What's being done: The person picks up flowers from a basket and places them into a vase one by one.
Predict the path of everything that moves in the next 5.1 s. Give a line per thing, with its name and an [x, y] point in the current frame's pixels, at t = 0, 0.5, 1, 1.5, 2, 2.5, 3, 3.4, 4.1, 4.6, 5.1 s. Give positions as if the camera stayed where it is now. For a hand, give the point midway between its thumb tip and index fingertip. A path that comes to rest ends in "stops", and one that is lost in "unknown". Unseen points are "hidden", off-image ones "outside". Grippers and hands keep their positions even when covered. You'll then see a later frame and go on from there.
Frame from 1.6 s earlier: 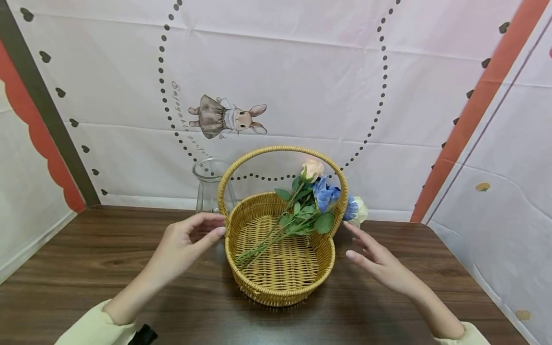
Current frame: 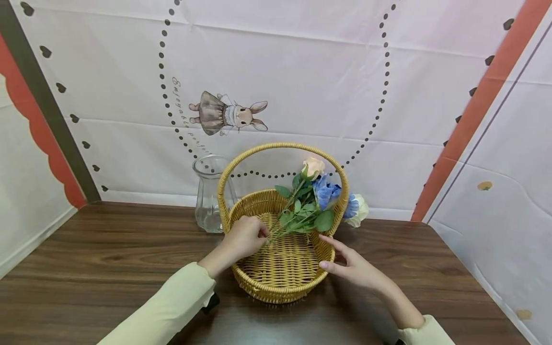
peach rose: [299, 188] [297, 188] [295, 187] [297, 188] [298, 189] [301, 191] [312, 194] [316, 194] [307, 186] [310, 189] [296, 192]
left hand: [265, 240] [256, 232] [257, 232] [259, 240] [262, 235] [252, 232] [262, 223] [263, 222] [259, 217] [248, 222] [230, 228]

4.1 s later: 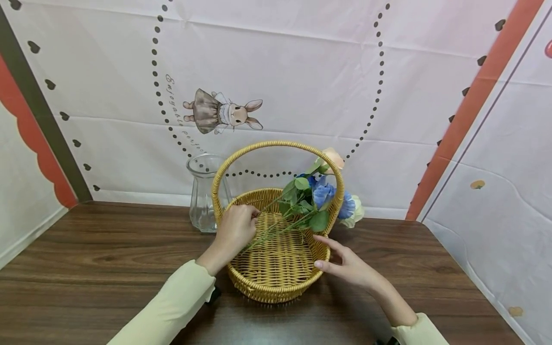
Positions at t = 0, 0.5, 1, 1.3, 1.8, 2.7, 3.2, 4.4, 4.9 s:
peach rose: [302, 185] [305, 188] [291, 190] [285, 193] [274, 203] [222, 160] [189, 103] [182, 55] [193, 81]
left hand: [254, 216] [243, 222] [224, 228] [222, 228] [200, 237] [168, 229] [163, 192] [189, 121] [197, 141]

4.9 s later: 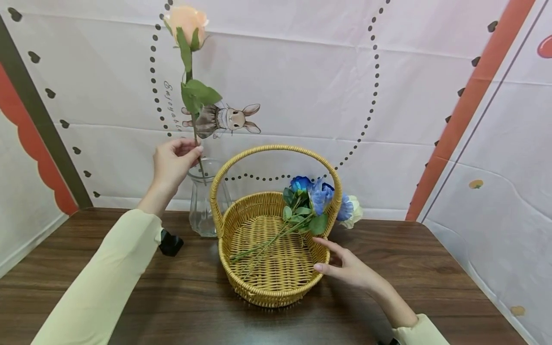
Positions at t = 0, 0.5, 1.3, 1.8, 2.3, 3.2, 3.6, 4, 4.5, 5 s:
peach rose: [191, 86] [197, 127] [225, 144] stops
left hand: [196, 145] [195, 154] [188, 165] [189, 179] [213, 197] [255, 225] [261, 227] [260, 237] [264, 250] [265, 247]

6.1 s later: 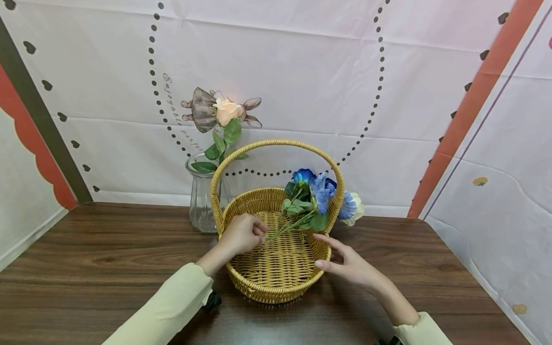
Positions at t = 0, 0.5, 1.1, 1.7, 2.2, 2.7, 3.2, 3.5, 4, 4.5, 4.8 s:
blue rose with turquoise base: [295, 193] [294, 183] [298, 174] [282, 182] [272, 199] [247, 183] [207, 118] [198, 101] [187, 61] [191, 50] [192, 58]
left hand: [260, 236] [258, 224] [255, 217] [226, 234] [197, 249] [170, 240] [163, 203] [163, 185] [173, 149] [185, 129] [192, 130]

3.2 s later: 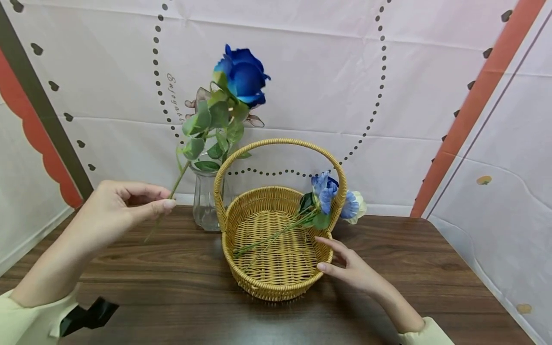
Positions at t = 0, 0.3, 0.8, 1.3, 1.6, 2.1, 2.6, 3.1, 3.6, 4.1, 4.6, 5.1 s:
blue rose with turquoise base: [210, 117] [202, 100] [191, 61] [195, 50] [195, 58] [211, 90] [211, 159] stops
left hand: [167, 201] [167, 183] [177, 148] [189, 128] [195, 129] [205, 147] [194, 152] [187, 161] [189, 176] [224, 197] [251, 215] [267, 231]

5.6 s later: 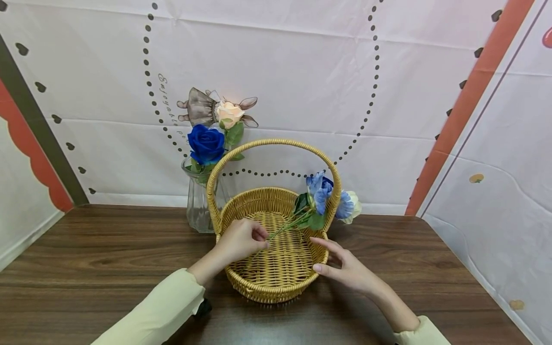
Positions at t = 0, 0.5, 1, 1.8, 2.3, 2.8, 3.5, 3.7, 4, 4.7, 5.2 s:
dark blue rose: [303, 202] [303, 202] [298, 192] [295, 162] [295, 164] [286, 168] [273, 176] [270, 180] [262, 182] [242, 147] [199, 93]
left hand: [265, 244] [254, 251] [251, 242] [258, 224] [246, 226] [229, 233] [201, 244] [192, 246] [179, 248] [164, 228] [157, 196]

